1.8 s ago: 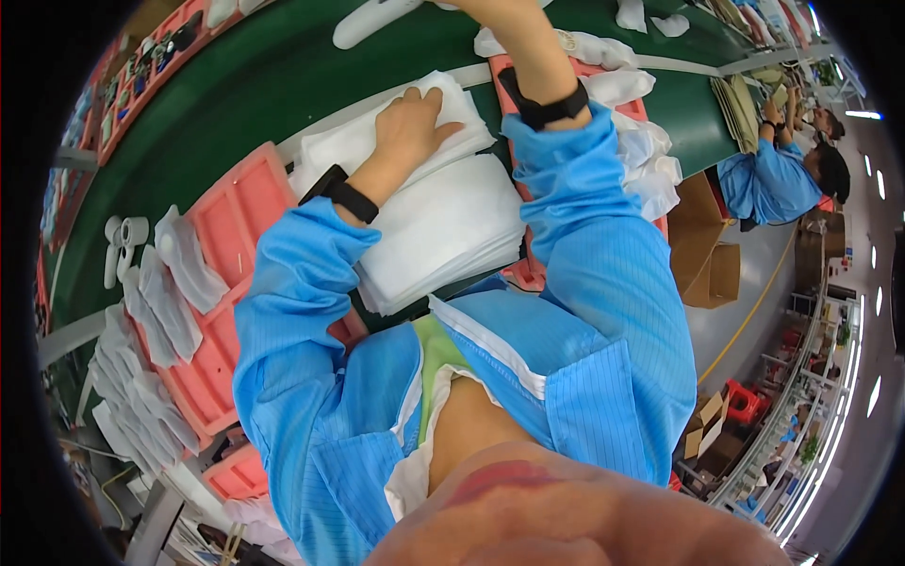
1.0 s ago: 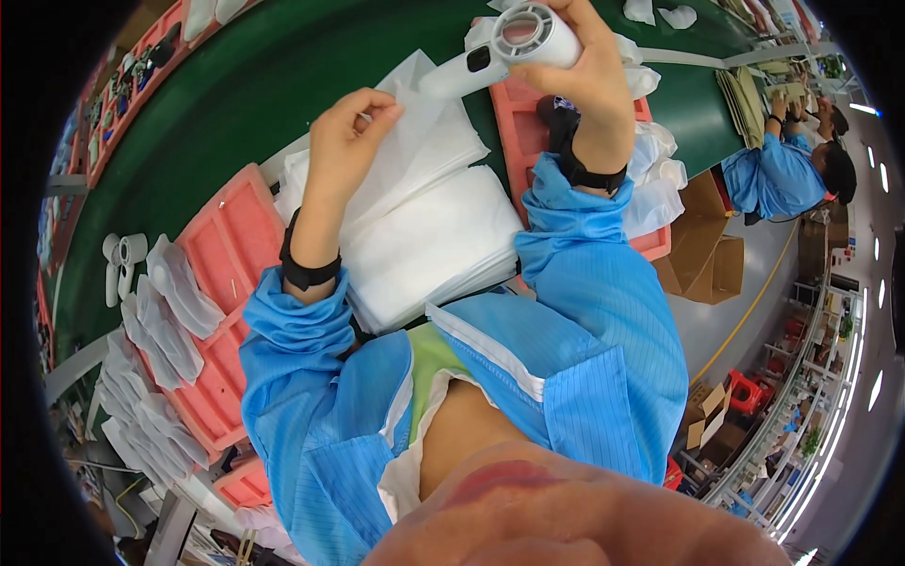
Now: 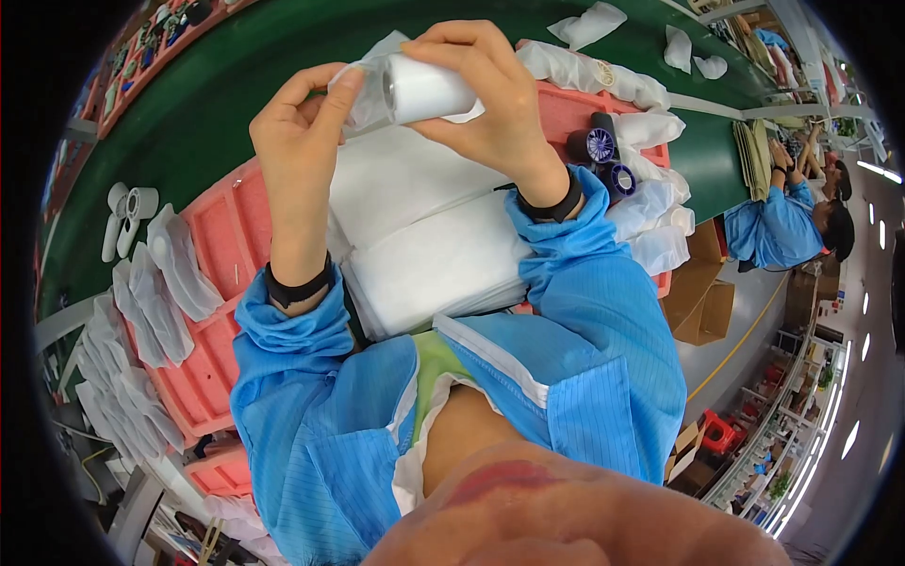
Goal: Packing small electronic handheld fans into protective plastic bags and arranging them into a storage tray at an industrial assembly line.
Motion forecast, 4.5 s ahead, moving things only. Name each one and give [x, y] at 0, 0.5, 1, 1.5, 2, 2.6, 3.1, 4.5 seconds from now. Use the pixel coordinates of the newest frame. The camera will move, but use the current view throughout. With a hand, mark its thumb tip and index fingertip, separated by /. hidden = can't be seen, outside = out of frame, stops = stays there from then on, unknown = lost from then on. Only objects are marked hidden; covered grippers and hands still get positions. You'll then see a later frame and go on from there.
white handheld fan: [421, 88] [422, 79] [431, 74] [352, 128] [366, 83] [395, 65] [399, 46] hidden
white handheld fan: [136, 215] [136, 215] [136, 215] [136, 215] [136, 215] [136, 215] [136, 215] [479, 31]
translucent white plastic bag: [368, 85] [400, 76] [427, 71] [360, 117] [367, 80] [400, 67] [403, 55] hidden
left hand: [355, 77]/[352, 74] [407, 113]/[415, 95] [408, 111]/[406, 65] [368, 172]/[360, 75] [396, 107]/[361, 86] [366, 90]/[336, 76] [299, 62]/[256, 48] [472, 142]/[458, 125]
right hand: [414, 109]/[412, 50] [409, 107]/[417, 33] [408, 97]/[444, 29] [386, 166]/[377, 99] [394, 121]/[403, 79] [391, 116]/[395, 75] [407, 95]/[398, 68] [469, 41]/[497, 3]

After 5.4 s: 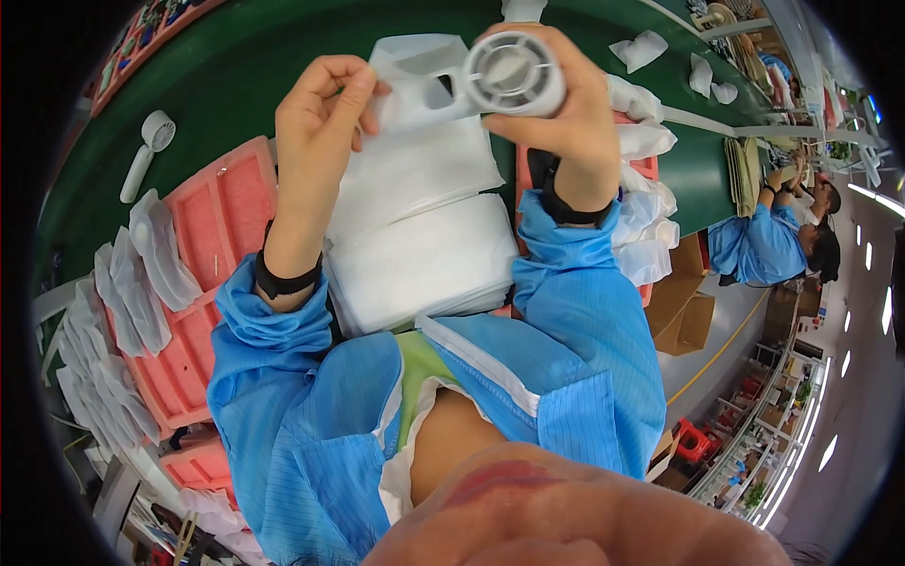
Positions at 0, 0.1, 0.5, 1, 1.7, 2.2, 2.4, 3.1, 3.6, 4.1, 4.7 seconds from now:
white handheld fan: [481, 82] [447, 82] [401, 97] [405, 83] [392, 50] [344, 104] [354, 84] [528, 27] stops
white handheld fan: [147, 153] [147, 153] [147, 153] [147, 153] [147, 153] [147, 153] [147, 153] [200, 111] [452, 49] [579, 65] [574, 80]
translucent white plastic bag: [417, 85] [386, 70] [366, 82] [413, 78] [398, 50] [369, 104] [374, 86] [528, 27] stops
left hand: [372, 76]/[377, 72] [348, 70]/[361, 63] [350, 86]/[353, 59] [420, 122]/[425, 70] [333, 79]/[285, 49] [355, 78]/[331, 73] [355, 71]/[333, 69] [192, 141]/[176, 135] [395, 79]/[390, 29] [462, 150]/[451, 132] [446, 136]/[434, 129]
right hand: [493, 121]/[495, 49] [448, 117]/[449, 47] [406, 118]/[391, 55] [398, 113]/[423, 42] [399, 115]/[407, 64] [396, 133]/[385, 111] [410, 103]/[389, 94] [437, 57]/[449, 25] [447, 70]/[458, 14] [531, 59]/[569, 5] [546, 76]/[569, 14]

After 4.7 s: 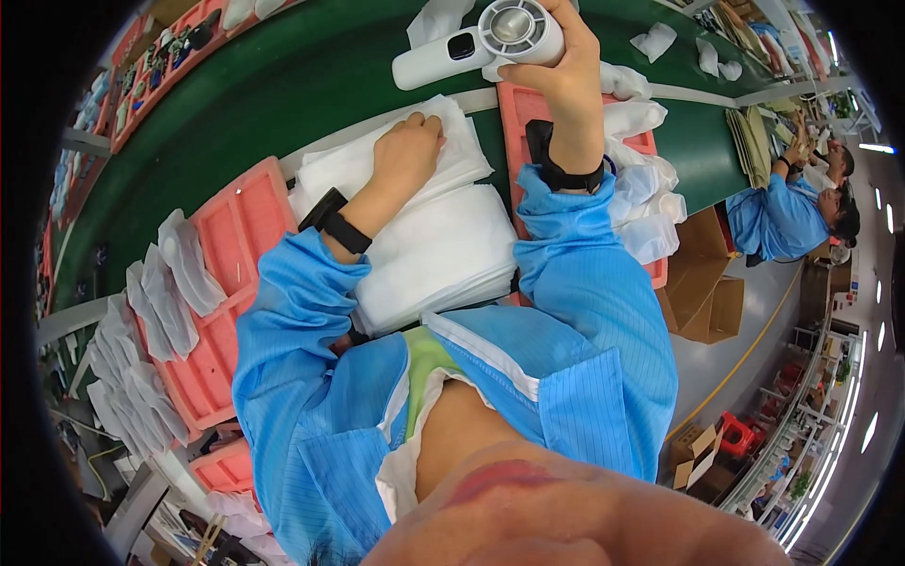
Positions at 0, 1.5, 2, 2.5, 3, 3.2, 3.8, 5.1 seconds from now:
white handheld fan: [478, 48] [500, 58] [480, 66] [375, 92] [374, 83] [386, 77] [375, 68] [380, 26]
translucent white plastic bag: [382, 156] [391, 158] [408, 151] [333, 85] [375, 83] [388, 74] [377, 66] [380, 26]
left hand: [442, 141]/[430, 135] [448, 139]/[434, 133] [409, 119]/[405, 120] [303, 89]/[316, 72] [412, 132]/[436, 103] [397, 123]/[390, 62] [374, 108]/[338, 86] [430, 140]/[416, 134]
right hand: [506, 64]/[513, 5] [527, 71]/[530, 18] [516, 85]/[508, 29] [402, 106]/[387, 51] [406, 100]/[403, 39] [393, 111]/[411, 47] [398, 110]/[396, 72] [544, 54]/[547, 32]

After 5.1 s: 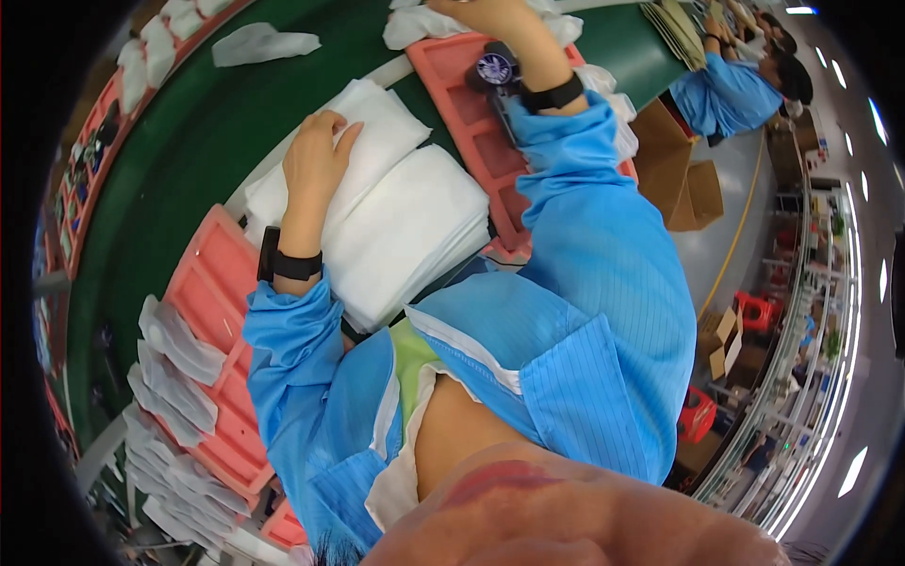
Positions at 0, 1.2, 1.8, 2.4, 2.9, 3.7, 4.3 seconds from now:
dark gray and purple handheld fan: [491, 69] [408, 15] [393, 13] [396, 25] [311, 83] [304, 65] [259, 100]
translucent white plastic bag: [351, 149] [342, 145] [318, 158] [334, 151] [280, 116] [303, 65] [266, 93]
left hand: [356, 126]/[341, 126] [319, 111]/[317, 106] [383, 138]/[367, 131] [360, 129]/[355, 127] [251, 109]/[266, 103] [314, 122]/[292, 79] [261, 126]/[211, 109]
right hand: [438, 6]/outside [442, 26]/outside [418, 26]/outside [439, 38]/outside [335, 111]/[299, 52] [310, 102]/[308, 36] [301, 134]/[298, 98]

